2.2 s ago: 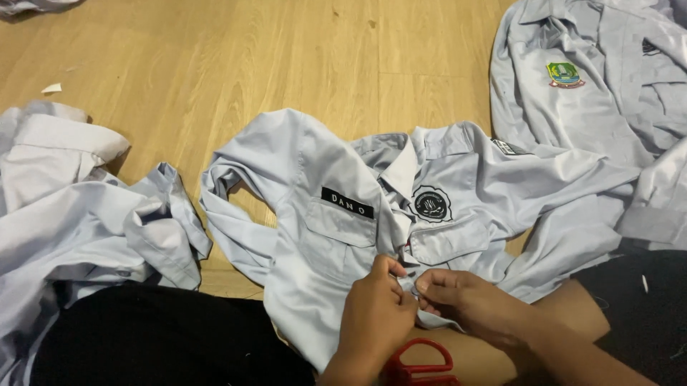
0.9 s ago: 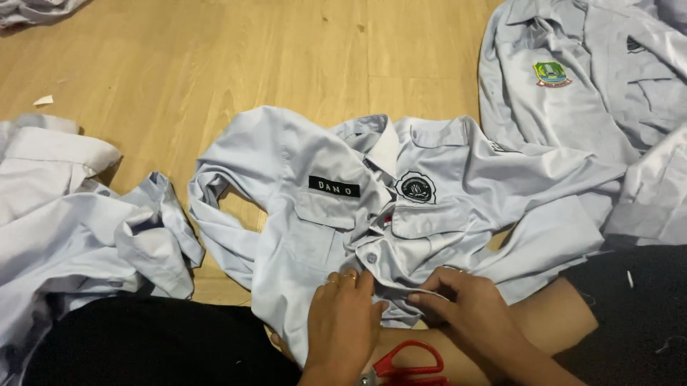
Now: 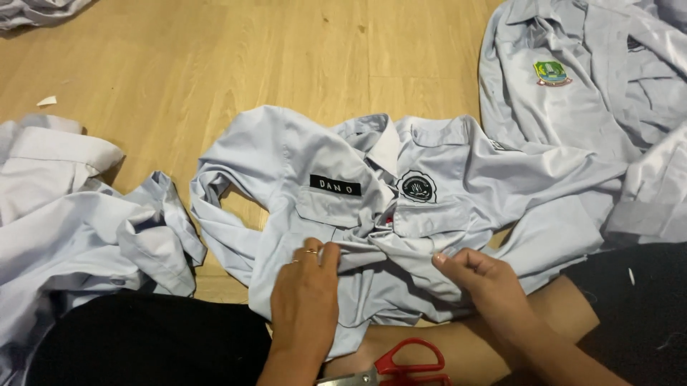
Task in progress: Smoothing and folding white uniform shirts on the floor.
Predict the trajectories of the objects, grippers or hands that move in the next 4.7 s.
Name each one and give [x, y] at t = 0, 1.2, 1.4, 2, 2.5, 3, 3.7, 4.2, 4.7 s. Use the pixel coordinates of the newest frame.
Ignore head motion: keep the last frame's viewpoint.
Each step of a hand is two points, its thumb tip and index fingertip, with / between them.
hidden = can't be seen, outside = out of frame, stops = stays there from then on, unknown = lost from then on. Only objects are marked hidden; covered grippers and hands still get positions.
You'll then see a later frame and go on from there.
left hand: [333, 282]/[332, 262] [385, 303]/[379, 256] [383, 300]/[386, 283] [411, 301]/[401, 307] [387, 298]/[380, 309] [393, 304]/[386, 315] [404, 309]/[395, 315] [399, 305]/[391, 309] [389, 313]/[385, 320]
right hand: [436, 257]/[458, 282] [396, 296]/[399, 299] [403, 292]/[396, 288] [411, 282]/[401, 280] [405, 295]/[395, 283] [399, 302]/[407, 294] [398, 296]/[408, 302] [395, 307]/[408, 304] [408, 318]/[415, 323]

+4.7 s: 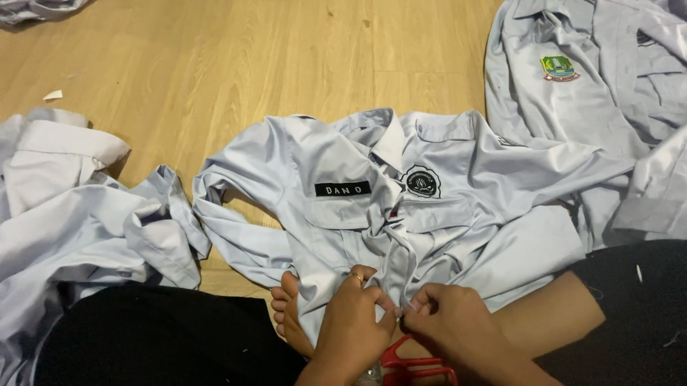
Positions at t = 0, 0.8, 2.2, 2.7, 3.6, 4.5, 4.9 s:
left hand: [392, 310]/[388, 316] [397, 304]/[389, 311] [399, 281]/[397, 291] [398, 273]/[394, 313] [398, 280]/[389, 294] [401, 285]/[388, 302] [391, 281]/[385, 302]
right hand: [411, 315]/[418, 320] [411, 315]/[409, 321] [414, 281]/[413, 287] [403, 302]/[408, 311] [398, 308]/[414, 320] [403, 315]/[413, 317] [398, 315]/[410, 315]

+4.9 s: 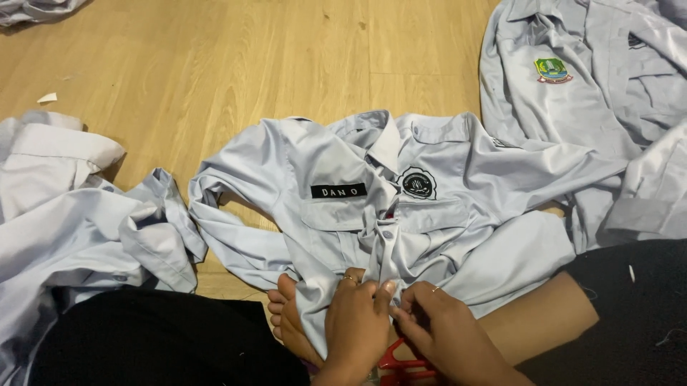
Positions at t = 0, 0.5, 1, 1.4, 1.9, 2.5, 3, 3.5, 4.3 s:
left hand: [388, 282]/[383, 303] [401, 293]/[387, 297] [396, 299]/[382, 304] [391, 279]/[378, 291] [376, 218]/[370, 224] [366, 300]/[354, 282] [346, 287]/[357, 275] [346, 265]/[346, 265] [337, 279]/[345, 277]
right hand: [396, 315]/[407, 316] [405, 291]/[411, 308] [396, 300]/[409, 314] [406, 310]/[405, 295] [424, 283]/[429, 273] [423, 294]/[430, 299] [422, 290]/[430, 295] [424, 282]/[436, 290] [447, 251]/[457, 273]

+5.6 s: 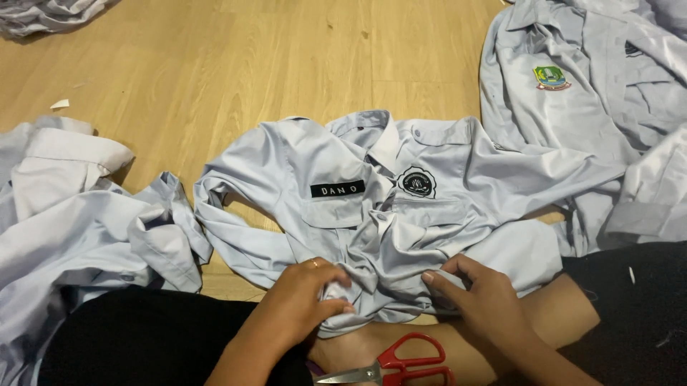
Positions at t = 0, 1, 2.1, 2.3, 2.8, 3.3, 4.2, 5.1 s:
left hand: [352, 307]/[348, 287] [399, 302]/[393, 306] [398, 312]/[395, 312] [398, 313]/[386, 308] [394, 315]/[384, 313] [389, 304]/[393, 299] [383, 282]/[375, 287] [390, 286]/[380, 297]
right hand: [427, 275]/[445, 290] [403, 308]/[413, 311] [401, 307]/[416, 319] [400, 308]/[416, 313] [408, 314]/[407, 322] [410, 300]/[412, 305] [395, 303]/[400, 298] [398, 301]/[408, 319]

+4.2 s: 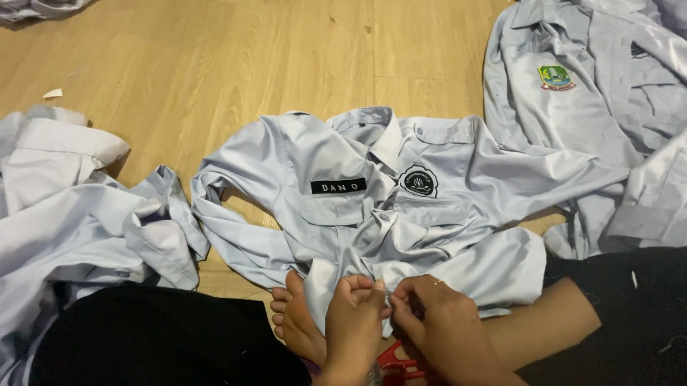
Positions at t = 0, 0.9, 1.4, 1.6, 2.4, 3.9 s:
left hand: [382, 281]/[373, 287] [389, 286]/[379, 297] [396, 302]/[385, 294] [389, 297]/[382, 294] [394, 265]/[375, 237] [405, 318]/[373, 290]
right hand: [394, 303]/[399, 298] [398, 301]/[407, 320] [404, 297]/[413, 310] [396, 306]/[409, 316] [434, 296]/[429, 278] [409, 299]/[394, 273]

